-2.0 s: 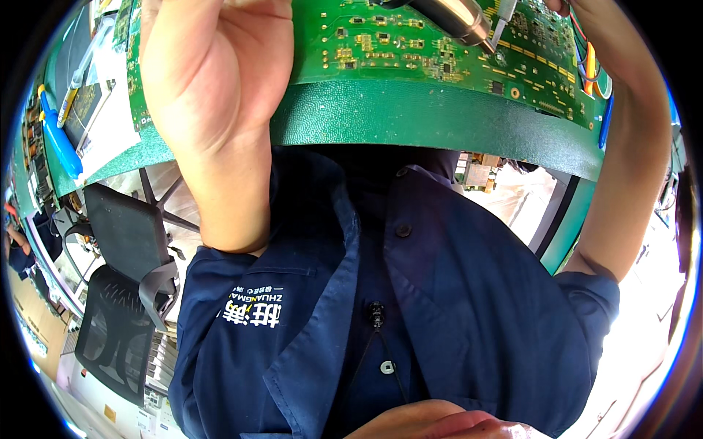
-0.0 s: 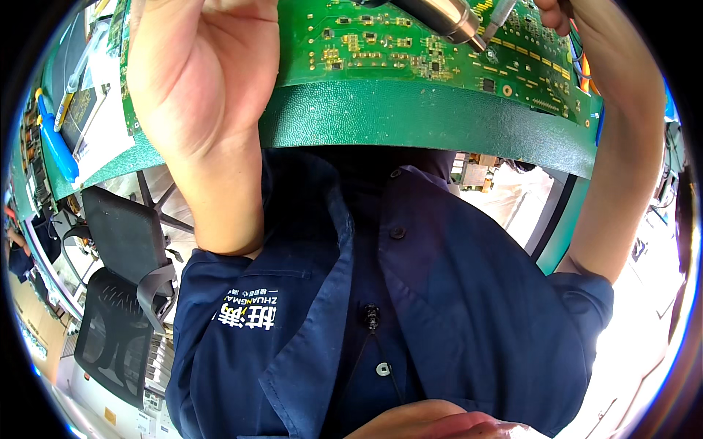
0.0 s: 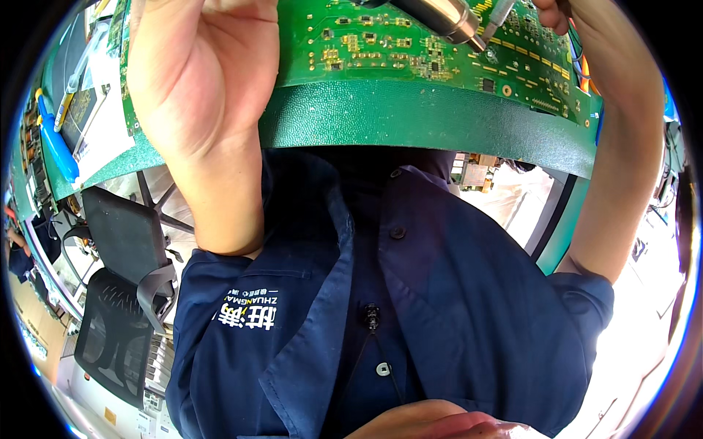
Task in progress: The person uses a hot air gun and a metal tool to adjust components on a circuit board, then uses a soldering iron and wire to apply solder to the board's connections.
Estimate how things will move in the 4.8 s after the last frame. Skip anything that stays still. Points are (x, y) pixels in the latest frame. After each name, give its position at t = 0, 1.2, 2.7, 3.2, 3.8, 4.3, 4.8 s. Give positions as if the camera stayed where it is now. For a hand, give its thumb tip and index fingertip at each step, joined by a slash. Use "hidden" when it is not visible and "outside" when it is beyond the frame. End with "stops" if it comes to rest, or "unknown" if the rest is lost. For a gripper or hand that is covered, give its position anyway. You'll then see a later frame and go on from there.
silver metal blade tool: (504, 8) (502, 8) (494, 9) (490, 8) (494, 6) (512, 8) (614, 87)

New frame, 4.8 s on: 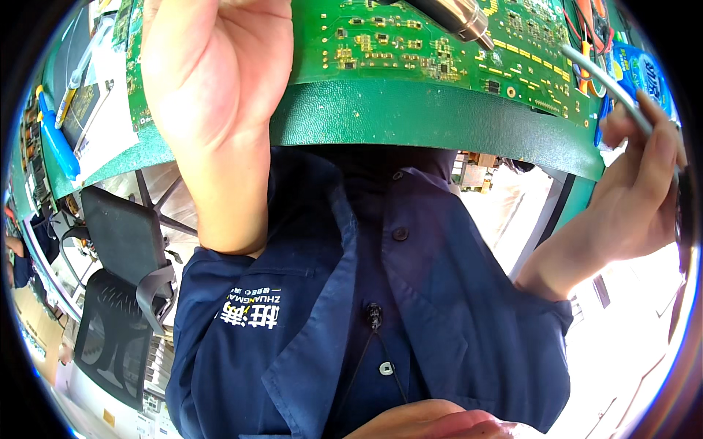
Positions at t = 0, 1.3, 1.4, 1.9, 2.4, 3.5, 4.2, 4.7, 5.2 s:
hot air gun: (433, 8) (429, 7) (428, 6) (428, 8) (413, 0) outside outside stops
silver metal blade tool: (617, 91) (512, 150) (510, 149) (496, 146) (502, 158) (485, 148) (452, 160) (442, 157) (436, 152)
right hand: (657, 119)/(636, 82) (516, 169)/(529, 150) (511, 169)/(524, 149) (494, 177)/(502, 143) (481, 182)/(513, 156) (417, 219)/(484, 125) (367, 306)/(436, 148) (363, 270)/(427, 147) (337, 290)/(420, 135)

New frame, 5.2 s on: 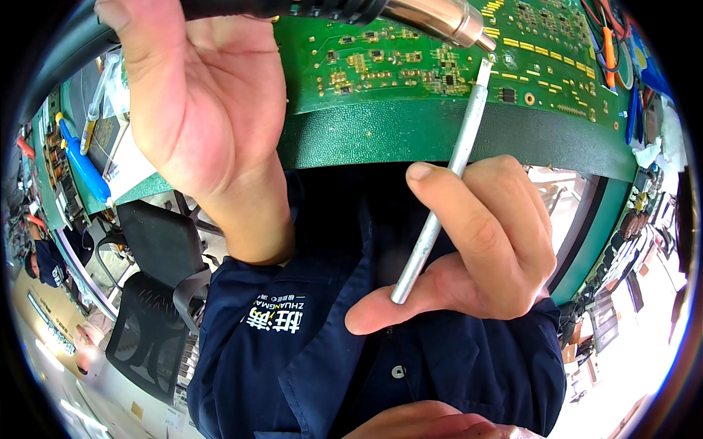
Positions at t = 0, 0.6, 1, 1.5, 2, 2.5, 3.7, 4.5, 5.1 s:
silver metal blade tool: (453, 176) (445, 171) (448, 181) (447, 181) (433, 170) (421, 164) (422, 164) (419, 163) (412, 161)
right hand: (356, 312)/(433, 160) (341, 299)/(420, 160) (342, 303)/(429, 159) (347, 305)/(426, 159) (329, 289)/(409, 158) (312, 264)/(395, 156) (310, 270)/(397, 156) (314, 259)/(395, 155) (300, 264)/(390, 155)

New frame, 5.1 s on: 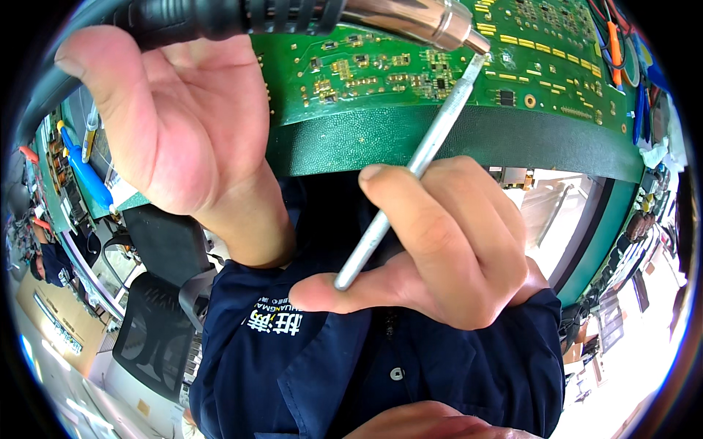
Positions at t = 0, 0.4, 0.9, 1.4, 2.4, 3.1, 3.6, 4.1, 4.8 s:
silver metal blade tool: (414, 172) (413, 173) (408, 172) (402, 166) (535, 213) (510, 192) (533, 182) (544, 171) (544, 170)
right hand: (297, 278)/(389, 166) (296, 276)/(389, 166) (314, 248)/(393, 168) (289, 240)/(379, 161) (485, 274)/(535, 215) (484, 231)/(506, 184) (519, 215)/(537, 191) (553, 233)/(552, 180) (555, 232)/(551, 179)

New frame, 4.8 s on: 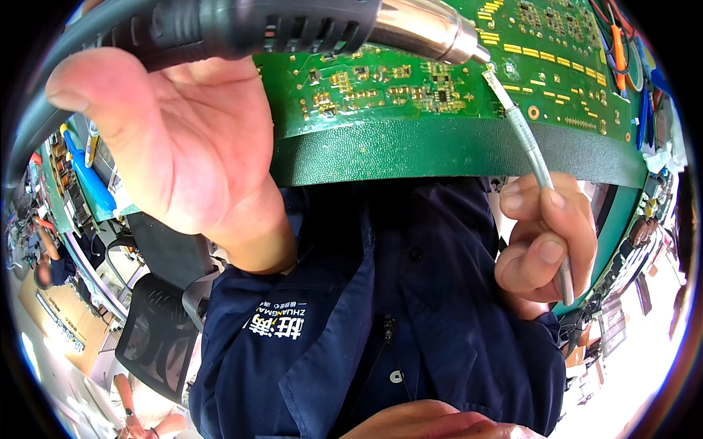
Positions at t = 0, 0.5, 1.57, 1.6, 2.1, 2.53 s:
silver metal blade tool: (544, 180) (554, 186) (556, 175) (556, 176) (544, 177) (528, 183)
right hand: (554, 242)/(550, 189) (569, 255)/(563, 190) (575, 238)/(562, 170) (574, 237)/(561, 169) (557, 238)/(547, 170) (520, 211)/(525, 183)

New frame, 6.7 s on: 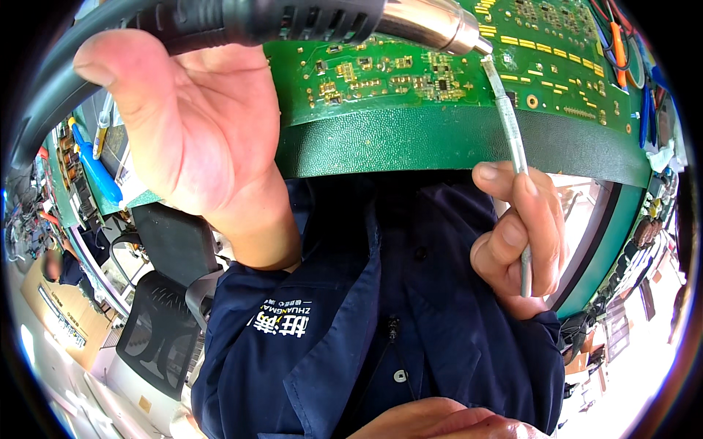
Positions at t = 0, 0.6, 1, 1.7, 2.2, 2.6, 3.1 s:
silver metal blade tool: (521, 170) (524, 175) (527, 177) (522, 177) (489, 192) (479, 193) (474, 199)
right hand: (505, 191)/(522, 164) (507, 221)/(523, 171) (518, 233)/(530, 176) (486, 261)/(521, 173) (432, 373)/(502, 179) (403, 383)/(476, 183) (395, 381)/(470, 185)

